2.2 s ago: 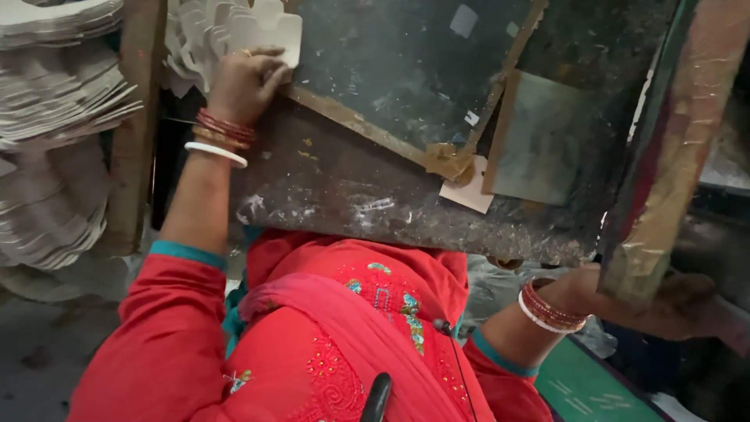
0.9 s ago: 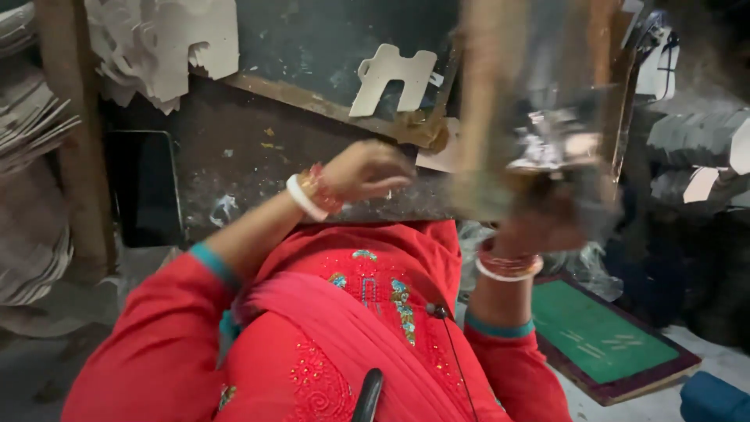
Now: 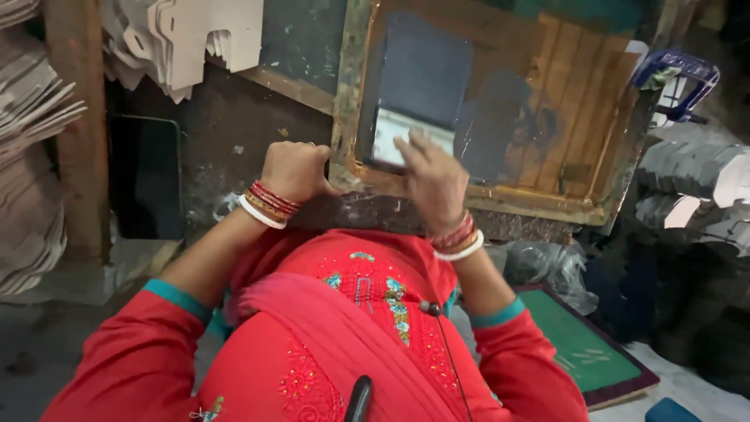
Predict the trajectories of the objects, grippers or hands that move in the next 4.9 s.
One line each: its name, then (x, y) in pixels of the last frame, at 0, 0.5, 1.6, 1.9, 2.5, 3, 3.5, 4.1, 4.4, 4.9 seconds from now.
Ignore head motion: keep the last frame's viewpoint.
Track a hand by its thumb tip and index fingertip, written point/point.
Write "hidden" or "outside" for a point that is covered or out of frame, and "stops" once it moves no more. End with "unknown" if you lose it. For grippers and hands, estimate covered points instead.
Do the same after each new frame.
wooden screen-printing frame: (492, 94) (517, 89) (664, 102) (639, 114) (646, 159) (531, 101) (496, 87) (503, 87) (501, 93) (562, 106)
small squeegee: (412, 138) (455, 165) (703, 295) (698, 295) (717, 311) (486, 184) (409, 154) (420, 97) (406, 166) (549, 194)
white die-cut card: (218, 23) (218, 23) (183, 26) (334, 99) (439, 97) (416, 138) stops
left hand: (344, 195)/(316, 166) (378, 209)/(366, 182) (233, 66)/(232, 56) (353, 126)/(365, 112) (428, 124)/(447, 120) (380, 189)/(388, 182) (355, 189)/(319, 163) (354, 191)/(319, 165) (352, 197)/(317, 168) (415, 164)/(428, 126)
right hand: (412, 158)/(401, 136) (461, 187)/(469, 171) (624, 259)/(679, 261) (629, 247)/(671, 254) (680, 251)/(710, 237) (502, 194)/(510, 176) (441, 174)/(434, 152) (420, 120)/(407, 96) (408, 182)/(397, 160) (556, 203)/(563, 195)

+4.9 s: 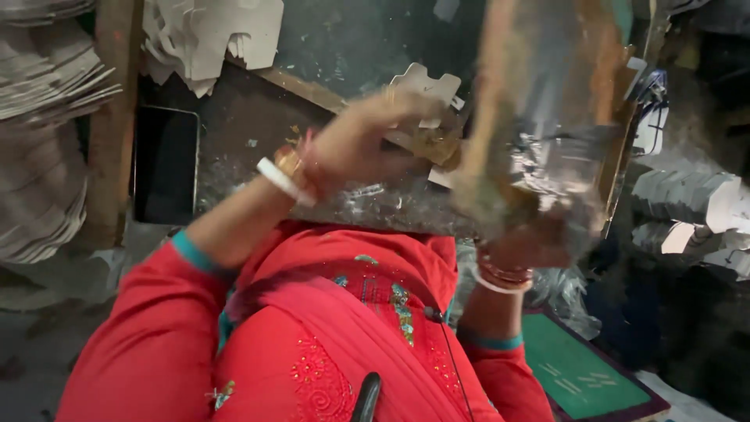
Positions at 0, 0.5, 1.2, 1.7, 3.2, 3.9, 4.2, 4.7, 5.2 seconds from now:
wooden screen-printing frame: (551, 105) (609, 86) (634, 103) (653, 132) (499, 88) (498, 74) (494, 84) stops
small squeegee: (541, 188) (605, 225) (701, 281) (728, 285) (496, 82) (434, 20) (416, 63) (430, 127) (504, 139)
white die-cut card: (422, 94) outside hidden hidden hidden hidden hidden hidden hidden
white die-cut card: (238, 21) (238, 21) (374, 85) (413, 94) hidden hidden hidden hidden hidden
left hand: (416, 156)/(428, 120) outside (388, 114)/(393, 102) (419, 132)/(430, 126) (367, 177)/(347, 166) stops
right hand: (548, 196)/(554, 188) (631, 233)/(654, 223) (599, 210)/(660, 234) (645, 266)/(699, 266) (497, 100)/(504, 97) (438, 34)/(448, 34) (433, 75)/(427, 59) (439, 141)/(420, 139) (509, 147)/(493, 148)

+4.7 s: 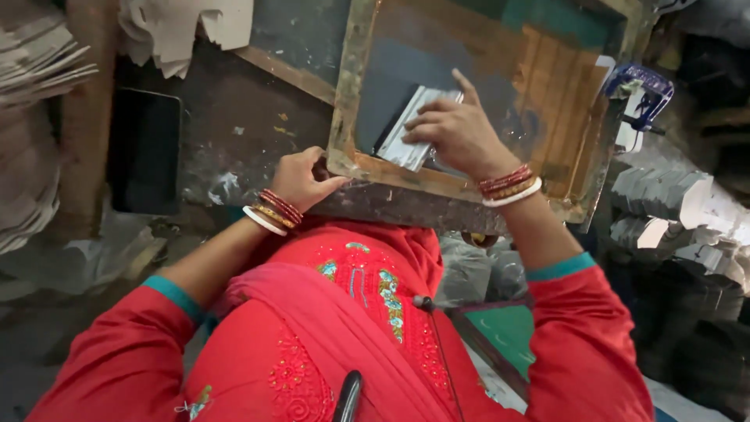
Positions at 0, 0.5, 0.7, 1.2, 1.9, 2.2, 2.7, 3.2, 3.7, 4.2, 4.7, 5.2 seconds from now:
wooden screen-printing frame: (483, 94) (482, 88) (486, 84) (497, 86) (492, 94) (541, 79) (648, 73) (654, 77) (605, 130) (610, 140) (582, 113) (477, 86)
small squeegee: (418, 127) (494, 140) (474, 116) (425, 59) (405, 153) (508, 152) (673, 280) (680, 292) (658, 285) (665, 289) (608, 204) (396, 79)
white die-cut card: hidden hidden hidden hidden hidden (404, 78) outside hidden hidden hidden hidden hidden
white die-cut card: (209, 12) (209, 12) (209, 12) (209, 12) (209, 12) (209, 12) (209, 12) outside (402, 55) (418, 78) (399, 90) (399, 90)
left hand: (347, 180)/(324, 169) (349, 178)/(327, 166) (354, 181)/(323, 166) (351, 187)/(313, 167) (354, 184)/(320, 165) (394, 170)/(397, 141) outside (243, 38)/(241, 25) (402, 92)/(421, 81) (420, 113)/(432, 111) (418, 149)/(428, 147) (337, 177)/(308, 154)
right hand: (428, 142)/(407, 140) (500, 149)/(482, 150) (497, 125)/(483, 113) (423, 87)/(412, 52) (399, 179)/(398, 149) (510, 179)/(530, 170) (622, 254)/(657, 244) (587, 242)/(657, 250) (624, 243)/(656, 239) (617, 240)/(643, 242) (593, 190)/(608, 182) (414, 100)/(401, 77)

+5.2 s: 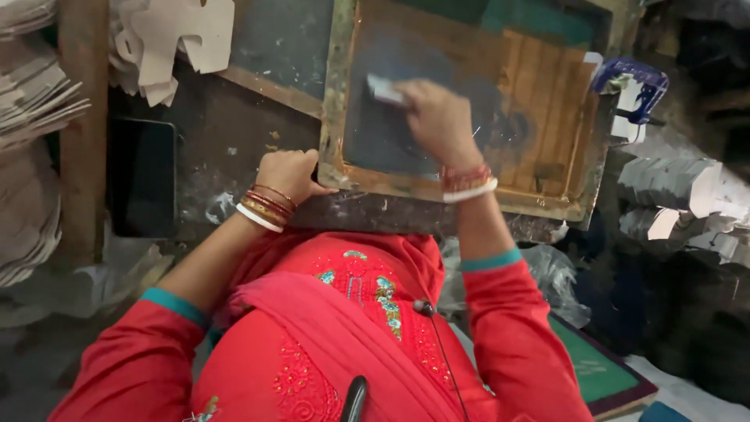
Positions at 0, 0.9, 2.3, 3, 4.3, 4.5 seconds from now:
wooden screen-printing frame: (471, 94) (497, 102) (608, 116) (598, 138) (591, 123) (591, 122)
small squeegee: (389, 91) (452, 178) (659, 277) (665, 287) (670, 256) (665, 264)
white die-cut card: (187, 26) (187, 26) (368, 73) (408, 83) (395, 58) (361, 76)
left hand: (335, 191)/(305, 169) (376, 201)/(369, 173) (379, 106)/(395, 96) (417, 121)/(429, 113) (388, 74)/(399, 58) (351, 62)/(350, 34)
right hand: (409, 111)/(394, 89) (438, 185)/(458, 171) (611, 232)/(635, 236) (628, 256)/(653, 243) (632, 234)/(661, 222) (629, 239)/(663, 234)

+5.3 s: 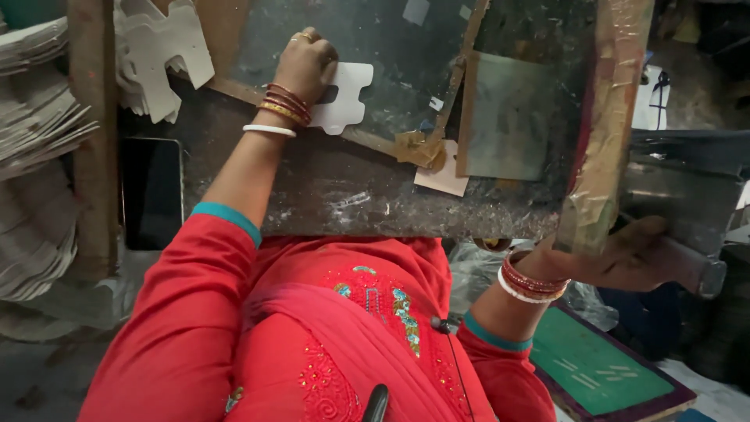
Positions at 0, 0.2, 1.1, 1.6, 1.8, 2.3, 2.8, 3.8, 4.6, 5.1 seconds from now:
wooden screen-printing frame: (609, 123) (608, 127) (638, 137) (628, 141) (617, 145) (611, 158) (605, 157) (491, 93) stops
small squeegee: (697, 270) (696, 267) (715, 274) (705, 281) (699, 280) (701, 293) (701, 282) (498, 149) (427, 87) (417, 155)
white die-cut card: (342, 94) (341, 94) (341, 90) (361, 73) (369, 73) (416, 91) (413, 100) hidden hidden hidden
left hand: (334, 60)/(331, 53) (331, 63)/(329, 54) (396, 166)/(427, 141) (348, 58)/(343, 51) (382, 103)/(387, 100) (426, 127)/(438, 118) (424, 133)/(435, 131) (369, 193)/(345, 176) (364, 197)/(328, 185) (370, 194)/(336, 183)
right hand: (616, 216)/(663, 227) (618, 219)/(664, 227) (647, 246)/(701, 265) (630, 259)/(677, 274) (630, 240)/(667, 253) (631, 251)/(668, 255) (653, 228)/(680, 226) (505, 163)/(509, 149) (422, 108)/(412, 86) (418, 180)/(414, 158)

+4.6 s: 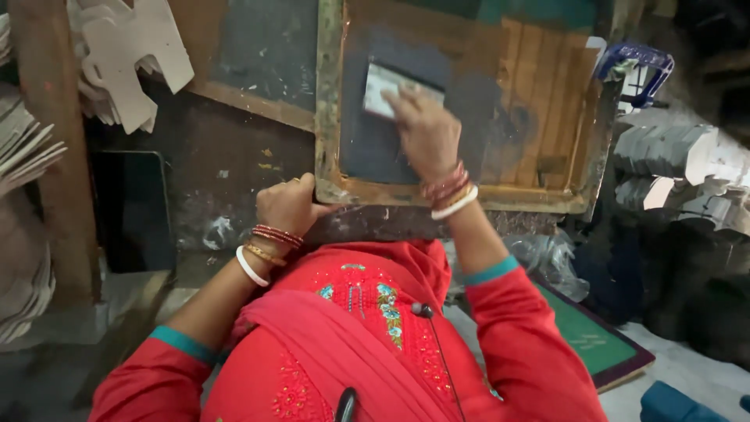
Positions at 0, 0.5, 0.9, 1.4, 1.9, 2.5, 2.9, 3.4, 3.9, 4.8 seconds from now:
wooden screen-printing frame: (466, 88) (465, 93) (546, 115) (635, 98) (632, 102) (633, 105) (613, 126) (620, 141) (452, 92) (468, 92)
small squeegee: (401, 94) (394, 165) (595, 212) hidden hidden hidden (686, 280) (695, 285) (427, 141) (389, 102)
white die-cut card: hidden hidden (398, 102) outside hidden hidden hidden hidden hidden hidden
white die-cut card: hidden hidden hidden hidden hidden (259, 55) (370, 83) (379, 97) hidden hidden
pile of white die-cut cards: (129, 59) (129, 59) (129, 59) (129, 59) (162, 45) (180, 60) (198, 64) stops
left hand: (343, 207)/(305, 196) (348, 204)/(313, 194) (385, 154)/(396, 126) outside (251, 47)/(212, 0) (281, 81)/(277, 70) (384, 115)/(396, 105) (390, 133)/(400, 127) (333, 184)/(321, 176) (330, 208)/(297, 187)
right hand: (397, 115)/(385, 94) (396, 190)/(390, 169) (581, 201)/(600, 191) (651, 250)/(703, 234) (648, 254)/(698, 251) (639, 256)/(690, 245) (619, 234)/(674, 268) (618, 252)/(683, 269) (444, 167)/(444, 146) (391, 123)/(377, 100)

